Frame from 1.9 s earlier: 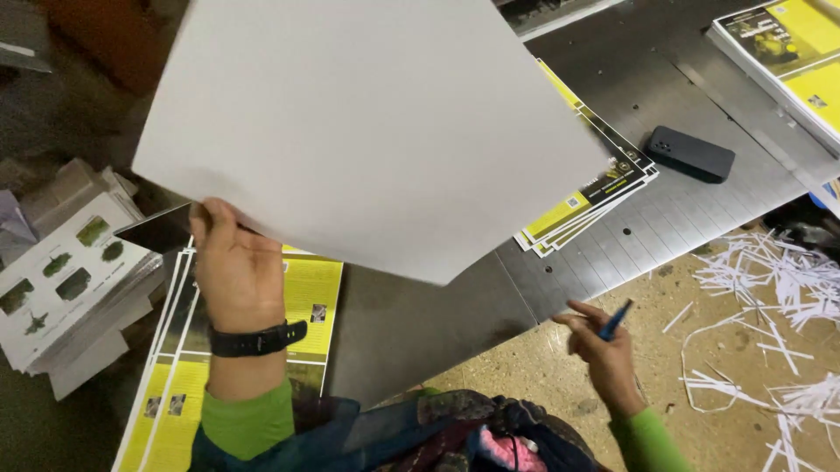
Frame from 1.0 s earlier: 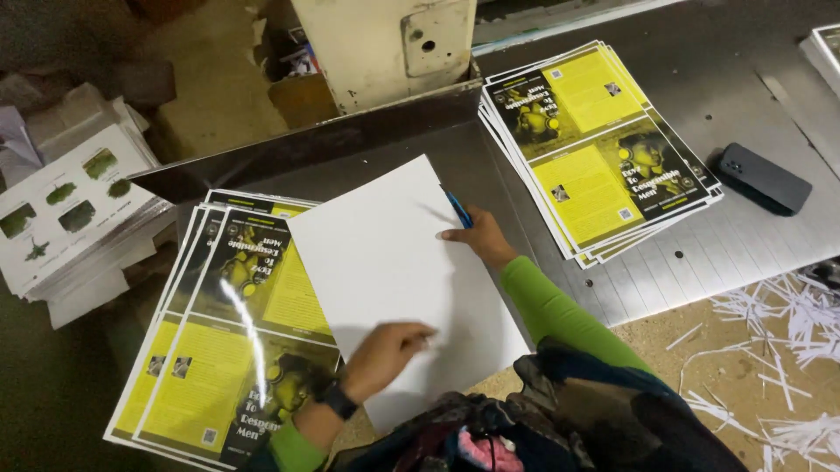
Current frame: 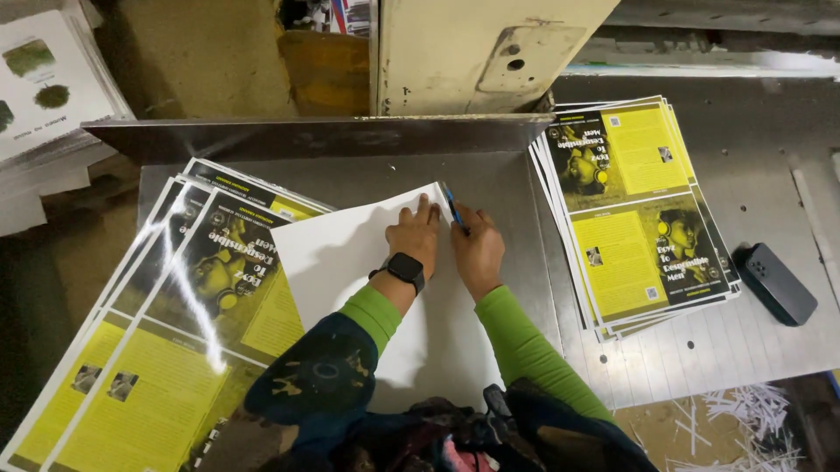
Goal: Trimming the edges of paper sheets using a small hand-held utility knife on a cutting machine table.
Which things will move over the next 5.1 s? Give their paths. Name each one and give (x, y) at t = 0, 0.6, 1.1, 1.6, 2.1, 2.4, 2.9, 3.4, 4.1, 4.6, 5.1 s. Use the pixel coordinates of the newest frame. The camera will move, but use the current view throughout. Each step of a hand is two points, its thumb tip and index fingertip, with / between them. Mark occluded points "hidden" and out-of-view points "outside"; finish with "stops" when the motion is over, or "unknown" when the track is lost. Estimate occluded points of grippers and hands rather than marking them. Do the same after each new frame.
printed cover sheet with white back: (394, 315) (394, 315) (394, 315) (394, 315) (394, 315) (394, 315) (394, 315) (394, 315) (394, 315) (393, 313) (449, 345)
blue utility knife: (457, 215) (457, 215) (459, 219) (473, 252) (496, 298) (506, 323) (523, 360) (541, 398) (559, 439) (585, 448) (626, 355)
left hand: (419, 260)/(435, 209) (417, 254)/(435, 208) (417, 251)/(435, 209) (421, 259)/(437, 209) (460, 285)/(437, 211) (459, 286)/(435, 211) (460, 287)/(438, 207) (460, 288)/(438, 208) (457, 287)/(436, 209) (427, 237)/(401, 183) (473, 221)/(463, 217)
right hand: (454, 228)/(454, 206) (455, 225)/(450, 206) (459, 233)/(452, 214) (480, 269)/(472, 251) (500, 312)/(491, 294) (511, 340)/(502, 320) (528, 376)/(520, 351) (543, 411)/(537, 387) (564, 455)/(558, 434) (586, 471)/(588, 446) (584, 354)/(593, 338)

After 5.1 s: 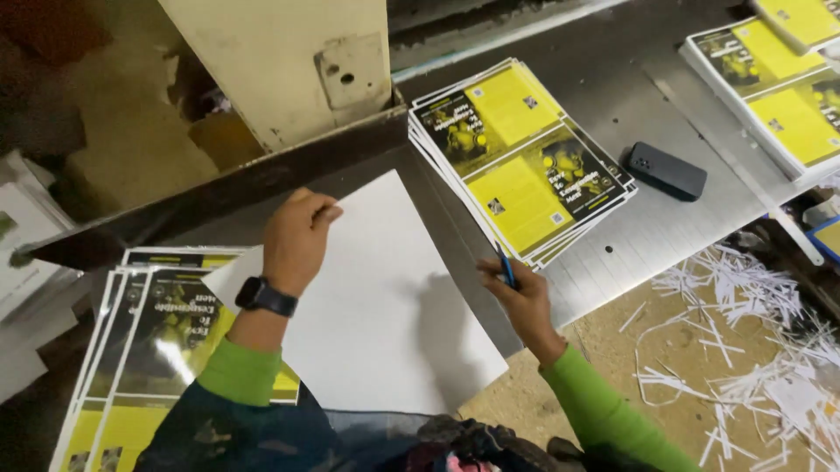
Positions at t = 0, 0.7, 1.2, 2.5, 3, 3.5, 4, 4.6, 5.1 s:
printed cover sheet with white back: (357, 315) (364, 337) (369, 291) (304, 341) (295, 335) stops
blue utility knife: (507, 269) (506, 276) (577, 382) (621, 332) (393, 247) (386, 239) (384, 239) (386, 242) (404, 271)
left hand: (340, 209)/(336, 210) (340, 209)/(340, 213) (301, 189)/(296, 186) (400, 301)/(395, 257) (374, 285)/(367, 236) (361, 274)/(363, 233) (360, 271)/(363, 234) (365, 270)/(365, 234) (378, 288)/(367, 237)
right hand: (474, 282)/(476, 266) (466, 295)/(475, 287) (567, 399)/(565, 393) (611, 349)/(608, 337) (393, 255)/(390, 241) (386, 250)/(382, 236) (387, 251)/(382, 239) (388, 253)/(382, 241) (409, 285)/(403, 272)

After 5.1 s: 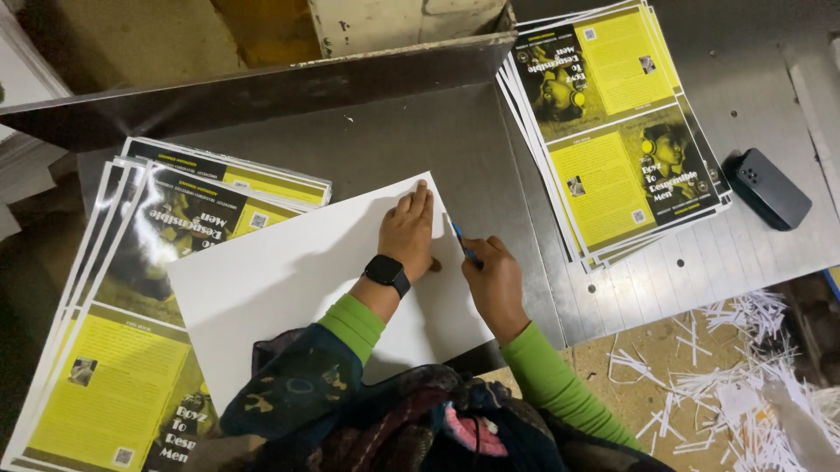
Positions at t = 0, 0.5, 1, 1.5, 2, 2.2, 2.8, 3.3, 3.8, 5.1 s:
printed cover sheet with white back: (331, 295) (331, 295) (331, 295) (336, 295) (382, 331) (412, 356) (512, 407) (579, 430) (628, 463) (408, 238)
blue utility knife: (465, 245) (489, 300) (511, 353) (549, 371) (525, 324) (559, 293) (831, 407) outside outside (551, 356)
left hand: (428, 256)/(428, 194) (438, 271)/(428, 196) (439, 272)/(429, 195) (405, 206)/(389, 175) (465, 240)/(460, 231) (502, 272)/(497, 265) (585, 315)/(581, 308) (638, 311)/(634, 310) (698, 355)/(686, 338) (515, 276)/(518, 286)
right hand: (467, 262)/(462, 245) (491, 314)/(484, 300) (512, 366)/(507, 352) (554, 393)/(552, 375) (493, 328)/(505, 324) (516, 297)/(529, 290) (777, 382)/(779, 371) outside (735, 461)/(775, 447) (557, 366)/(553, 352)

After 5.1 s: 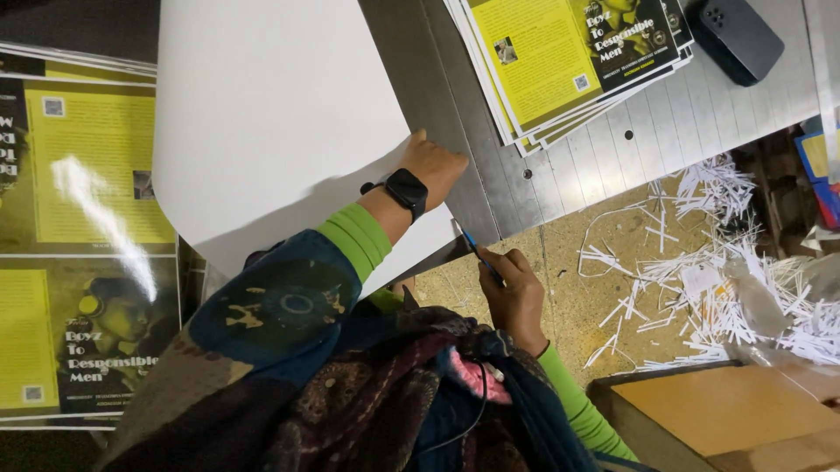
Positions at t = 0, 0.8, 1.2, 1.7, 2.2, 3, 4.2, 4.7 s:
printed cover sheet with white back: (302, 138) (296, 135) (350, 161) (549, 281) (402, 286) (481, 159) (478, 217) (538, 302)
blue utility knife: (478, 253) (521, 264) (540, 263) (643, 335) (544, 312) (594, 291) (657, 292) (577, 205)
left hand: (440, 172)/(445, 183) (436, 183)/(436, 190) (496, 241)/(498, 230) (652, 265)/(663, 259) unknown
right hand: (485, 262)/(479, 248) (520, 284)/(524, 270) (504, 263)/(514, 259) (620, 332)/(626, 313) (568, 262)/(515, 266) (574, 268)/(586, 249) (648, 288)/(657, 252) (602, 198)/(594, 158)

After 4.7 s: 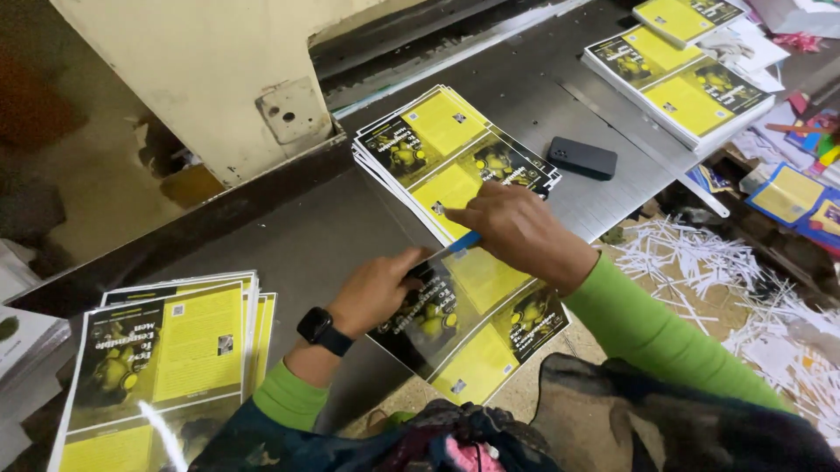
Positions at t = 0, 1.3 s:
printed cover sheet with white back: (470, 315) (498, 152)
blue utility knife: (457, 245) (568, 229)
left hand: (422, 282)/(429, 255) (253, 350)/(241, 331)
right hand: (469, 238)/(450, 219) (548, 217)/(558, 212)

